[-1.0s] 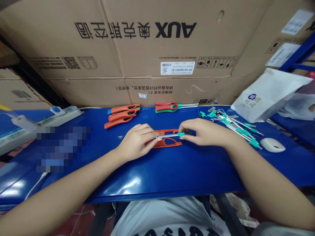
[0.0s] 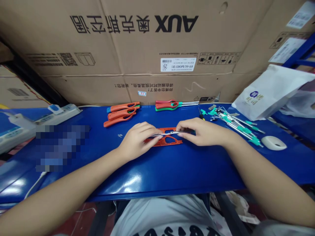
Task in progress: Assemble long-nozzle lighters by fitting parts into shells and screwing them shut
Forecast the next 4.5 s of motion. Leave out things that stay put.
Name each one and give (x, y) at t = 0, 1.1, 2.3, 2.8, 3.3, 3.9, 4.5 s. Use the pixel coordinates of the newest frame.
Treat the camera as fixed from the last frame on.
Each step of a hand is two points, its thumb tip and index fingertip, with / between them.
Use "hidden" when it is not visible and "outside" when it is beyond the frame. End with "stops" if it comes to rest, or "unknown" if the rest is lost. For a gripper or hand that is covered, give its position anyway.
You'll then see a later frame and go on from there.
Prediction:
metal nozzle tube with green tip and wires: (172, 133) (168, 140) (169, 139) (174, 141) (180, 139) stops
left hand: (161, 139)/(164, 135) (161, 140)/(163, 139) (159, 137)/(163, 139) (163, 143)/(166, 139) stops
right hand: (179, 135)/(177, 137) (173, 145)/(167, 143) (177, 141)/(170, 141) (178, 143)/(177, 142) (183, 140)/(178, 141) (182, 136)/(179, 138) (183, 137)/(180, 140)

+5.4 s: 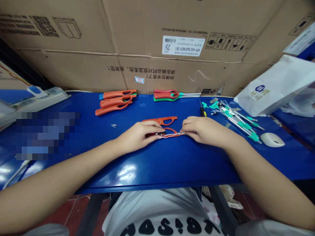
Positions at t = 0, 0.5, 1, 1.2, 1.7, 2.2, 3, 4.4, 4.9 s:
metal nozzle tube with green tip and wires: (180, 134) (175, 136) (177, 138) (182, 136) (180, 135) (180, 135) (173, 134) hidden hidden
left hand: (162, 137)/(168, 133) (162, 138)/(166, 134) (163, 140)/(166, 137) (163, 141)/(166, 137) (160, 138)/(162, 137) (160, 136)/(162, 137) (162, 134)/(164, 133) (161, 139)/(165, 130) (162, 141)/(165, 131)
right hand: (183, 132)/(183, 137) (176, 134)/(174, 136) (177, 138)/(177, 137) (180, 141)/(177, 140) (175, 140)/(177, 137) (179, 134)/(180, 136) (173, 131)/(170, 132) (171, 135)/(162, 134) (171, 136)/(162, 137)

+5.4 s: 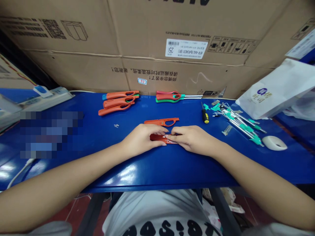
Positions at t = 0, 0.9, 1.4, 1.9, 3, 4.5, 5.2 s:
left hand: (165, 145)/(168, 134) (162, 143)/(168, 139) (162, 144)/(169, 141) (160, 142)/(167, 139) (160, 140)/(166, 138) (162, 143)/(168, 142) (165, 147)/(170, 146)
right hand: (175, 139)/(165, 139) (177, 143)/(176, 142) (186, 144)/(180, 139) (186, 140)/(183, 141) (186, 138)/(185, 142) (183, 138)/(180, 138) (173, 145)/(172, 145)

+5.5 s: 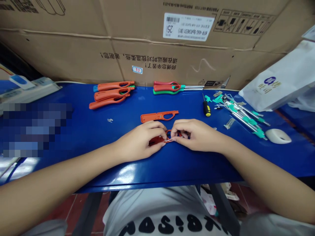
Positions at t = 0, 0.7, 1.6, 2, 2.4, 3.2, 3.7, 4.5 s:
left hand: (163, 142)/(168, 142) (167, 136)/(166, 140) (166, 142)/(169, 143) (166, 142)/(169, 143) (164, 144)/(168, 143) stops

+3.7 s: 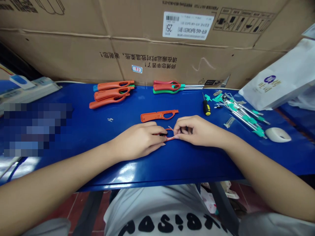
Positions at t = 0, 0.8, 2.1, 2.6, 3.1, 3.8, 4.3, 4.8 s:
right hand: (176, 135)/(176, 137) (173, 137)/(173, 138) (178, 135)/(178, 137) (174, 135)/(179, 135) (174, 136)/(178, 136) (174, 138)/(180, 136) (202, 104)/(198, 102) (227, 114)/(229, 114)

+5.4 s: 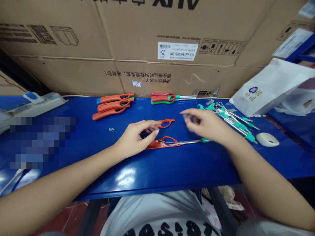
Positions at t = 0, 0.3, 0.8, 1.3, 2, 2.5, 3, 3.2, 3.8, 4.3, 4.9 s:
small clear gas canister: (188, 119) (164, 138) (160, 126) (157, 127) (157, 131) (158, 132) (158, 132) (159, 134) (159, 135) stops
left hand: (159, 133)/(162, 126) (165, 140)/(163, 127) (157, 125)/(154, 123) (153, 128)/(155, 125) (150, 131)/(153, 129) (151, 131)/(154, 130) (153, 131)/(154, 131) (155, 132)/(155, 132) (157, 135)/(156, 133) (162, 137)/(161, 138) (163, 137)/(163, 136)
right hand: (187, 123)/(180, 116) (166, 140)/(157, 126) (168, 136)/(169, 128) (168, 141)/(169, 143) (163, 137)/(167, 139) (163, 137)/(168, 138) (164, 137)/(169, 139) (165, 137)/(169, 139) (163, 138)/(169, 139) (163, 137)/(167, 139) (164, 137)/(166, 139)

